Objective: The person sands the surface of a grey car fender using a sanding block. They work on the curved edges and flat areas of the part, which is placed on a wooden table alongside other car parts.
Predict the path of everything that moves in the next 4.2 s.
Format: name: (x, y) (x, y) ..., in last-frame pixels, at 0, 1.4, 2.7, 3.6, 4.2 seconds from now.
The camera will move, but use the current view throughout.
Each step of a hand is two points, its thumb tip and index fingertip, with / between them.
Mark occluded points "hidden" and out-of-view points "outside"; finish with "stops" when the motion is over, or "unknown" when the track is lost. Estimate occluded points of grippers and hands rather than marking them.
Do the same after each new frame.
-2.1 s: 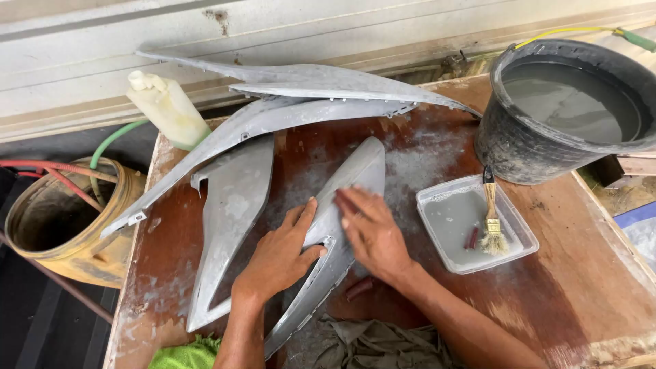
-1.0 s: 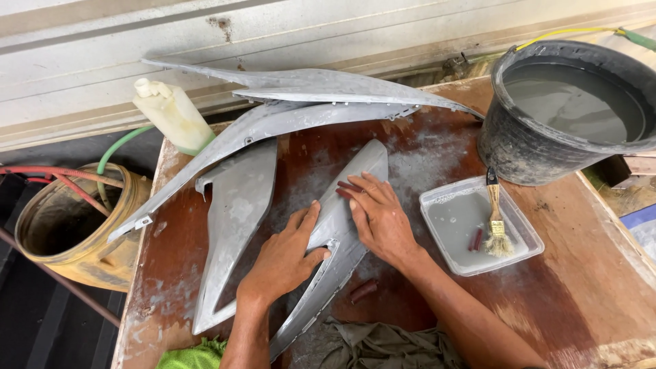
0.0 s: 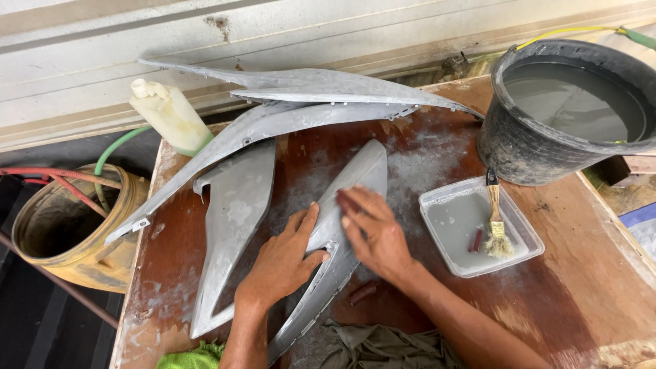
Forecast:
dark red sanding block: (346, 202) (330, 219) (351, 229) (347, 236) (367, 212)
left hand: (324, 253)/(313, 205) (324, 253)/(313, 203) (325, 248)/(312, 201) (322, 250)/(312, 203) (322, 237)/(309, 203)
right hand: (346, 217)/(338, 203) (334, 234)/(323, 220) (354, 247)/(347, 231) (345, 252)/(339, 238) (361, 227)/(359, 210)

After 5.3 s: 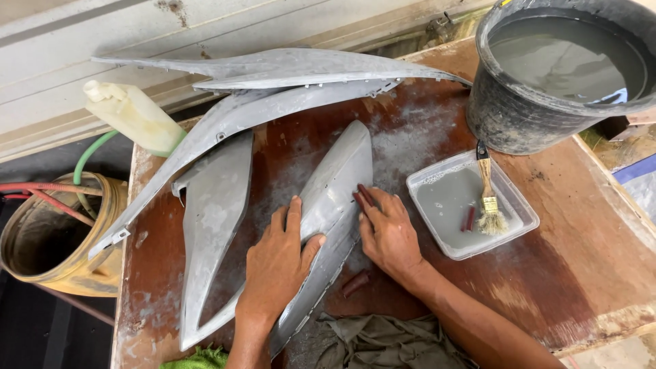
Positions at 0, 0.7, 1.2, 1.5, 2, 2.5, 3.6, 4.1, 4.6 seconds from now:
dark red sanding block: (363, 197) (353, 200) (354, 195) (352, 195) (350, 194) (345, 204) (344, 192) (341, 194) (335, 203)
right hand: (364, 218)/(362, 196) (355, 220)/(351, 200) (355, 214)/(350, 196) (349, 216)/(347, 195) (347, 219)/(347, 199) (341, 231)/(340, 209) (341, 217)/(341, 194) (336, 222)/(336, 201) (330, 231)/(329, 205)

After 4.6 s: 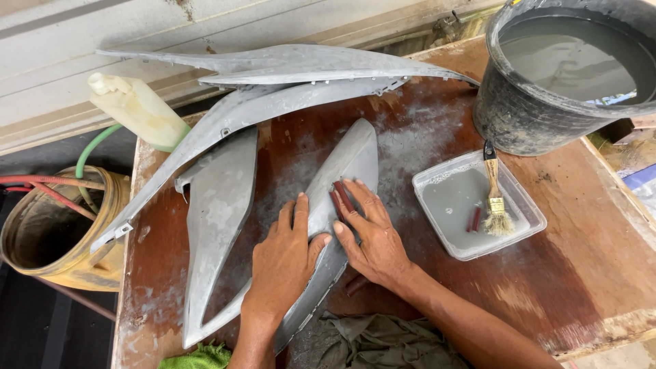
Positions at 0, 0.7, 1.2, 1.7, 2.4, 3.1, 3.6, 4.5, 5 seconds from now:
dark red sanding block: (341, 198) (346, 181) (333, 193) (338, 200) (361, 194) (346, 221) (362, 198) (373, 182) (374, 184)
right hand: (335, 226)/(334, 200) (340, 208)/(340, 182) (332, 219)/(329, 194) (338, 229)/(334, 207) (362, 220)/(357, 192) (351, 244)/(340, 216) (360, 219)/(356, 192) (368, 200)/(367, 178) (371, 202)/(370, 183)

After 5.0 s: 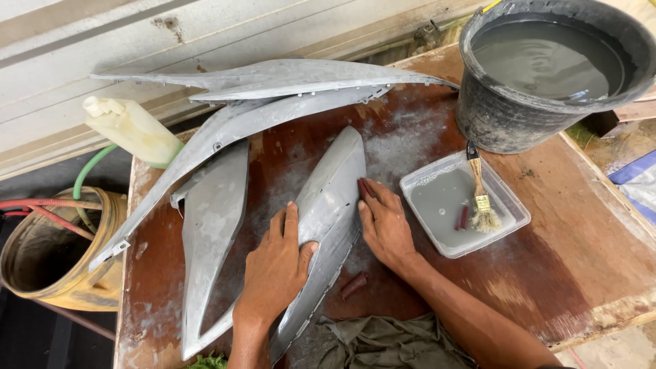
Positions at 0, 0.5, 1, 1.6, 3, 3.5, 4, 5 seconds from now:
dark red sanding block: (364, 189) (356, 197) (358, 195) (350, 203) (348, 187) (348, 173) (346, 166) (348, 155)
right hand: (362, 206)/(360, 188) (354, 217)/(352, 198) (359, 211)/(355, 193) (354, 221)/(347, 198) (348, 204)/(346, 185) (347, 191)/(344, 171) (346, 184)/(341, 164) (350, 169)/(345, 152)

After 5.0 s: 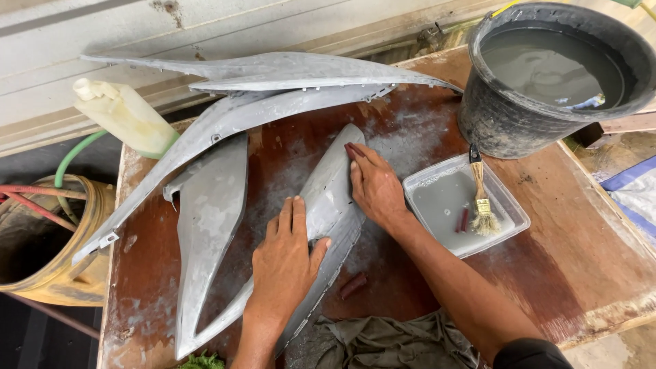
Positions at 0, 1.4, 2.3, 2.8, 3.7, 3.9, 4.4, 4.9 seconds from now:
dark red sanding block: (353, 152) (359, 153) (363, 159) (365, 179) (367, 181) (361, 194) (356, 186) (354, 177)
right hand: (355, 166)/(349, 149) (361, 166)/(357, 150) (363, 175)/(361, 160) (366, 193)/(363, 180) (367, 197)/(365, 177) (359, 211)/(357, 195) (353, 207)/(352, 188) (354, 195)/(351, 177)

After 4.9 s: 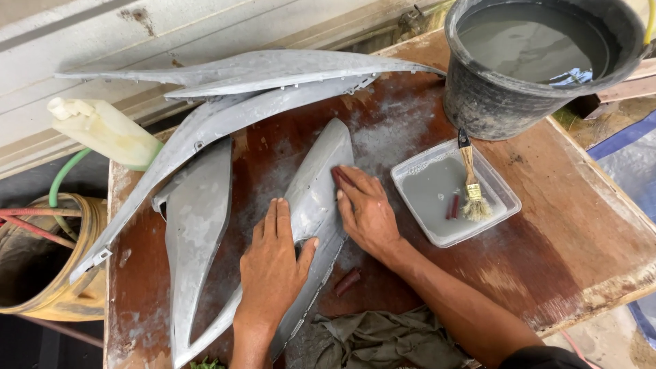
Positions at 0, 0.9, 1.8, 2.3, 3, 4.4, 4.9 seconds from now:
dark red sanding block: (339, 176) (341, 165) (344, 150) (352, 167) (348, 188) (329, 194) (326, 188)
right hand: (341, 195)/(337, 176) (341, 181)/(338, 161) (344, 164)/(340, 147) (353, 182)/(351, 168) (348, 208)/(345, 189) (336, 214)/(327, 195) (330, 207)/(322, 188)

